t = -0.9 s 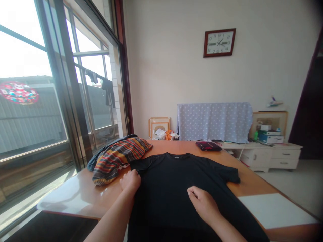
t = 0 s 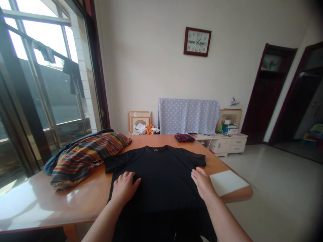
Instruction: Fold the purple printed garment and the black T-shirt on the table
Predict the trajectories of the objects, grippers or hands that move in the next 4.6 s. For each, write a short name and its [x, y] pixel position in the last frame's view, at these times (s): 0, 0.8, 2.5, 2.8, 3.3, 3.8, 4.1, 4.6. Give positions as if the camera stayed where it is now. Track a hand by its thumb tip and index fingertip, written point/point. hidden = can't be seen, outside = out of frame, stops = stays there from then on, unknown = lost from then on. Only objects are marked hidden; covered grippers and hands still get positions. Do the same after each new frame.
black T-shirt: [159, 190] [159, 190] [159, 179] [159, 178] [157, 180] stops
left hand: [139, 178]/[135, 175] [141, 177]/[137, 173] [157, 167]/[155, 166] stops
right hand: [192, 169]/[194, 166] [198, 166]/[198, 165] [196, 148]/[196, 150] [183, 146]/[183, 146] [172, 159]/[171, 158] [178, 152]/[177, 156] [181, 156]/[180, 158] [184, 160]/[185, 162]

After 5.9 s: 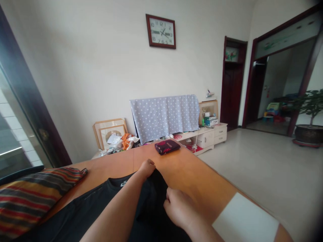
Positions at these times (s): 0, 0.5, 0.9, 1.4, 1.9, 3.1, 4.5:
black T-shirt: [129, 227] [131, 226] [126, 241] outside outside outside outside
left hand: [155, 168]/[154, 165] [154, 164]/[154, 162] [153, 187]/[154, 185] [142, 199]/[138, 202] [135, 204]/[136, 199] [164, 227]/[170, 224] [136, 201]/[134, 206]
right hand: [170, 202]/[168, 201] [172, 207]/[169, 201] [173, 203]/[171, 203] [177, 184]/[174, 188] [175, 192]/[173, 195] [177, 191]/[175, 194] [173, 218]/[171, 215]

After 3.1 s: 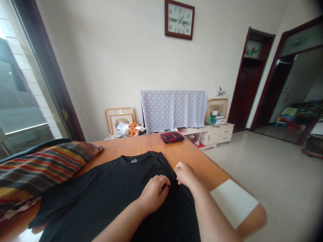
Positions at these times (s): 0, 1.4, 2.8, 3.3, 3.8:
black T-shirt: [134, 207] [133, 209] [132, 213] [133, 224] [131, 229]
left hand: [166, 189]/[170, 188] [145, 171]/[143, 175] [148, 181]/[147, 179] stops
right hand: [177, 170]/[176, 172] [173, 187]/[171, 185] [172, 191]/[172, 186] [173, 193]/[173, 187] [175, 193]/[174, 194]

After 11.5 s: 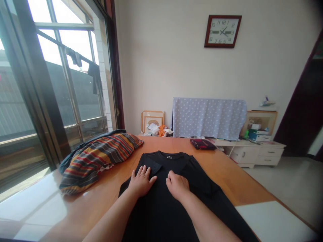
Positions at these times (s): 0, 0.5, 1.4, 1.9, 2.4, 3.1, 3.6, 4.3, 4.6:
black T-shirt: [172, 200] [172, 200] [172, 214] [172, 213] [171, 200] [171, 186] stops
left hand: [157, 176]/[151, 168] [153, 173]/[150, 171] [127, 186]/[126, 187] [127, 186]/[124, 186] [137, 169]/[135, 166] [147, 158]/[148, 154] [143, 153]/[144, 150] [147, 159]/[148, 151] [148, 159]/[149, 156]
right hand: [169, 179]/[170, 180] [170, 184]/[170, 182] [216, 199]/[212, 201] [229, 202]/[226, 207] unknown

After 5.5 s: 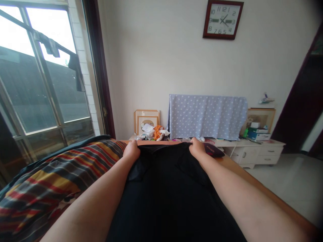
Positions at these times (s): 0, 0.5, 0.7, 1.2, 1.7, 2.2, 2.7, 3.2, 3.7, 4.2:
black T-shirt: [168, 196] [175, 237] outside outside outside outside outside outside outside outside
left hand: [137, 150]/[138, 146] [135, 175]/[136, 173] [127, 199]/[127, 198] outside unknown
right hand: [193, 147]/[191, 144] [205, 170]/[203, 167] [224, 193]/[222, 192] outside outside unknown

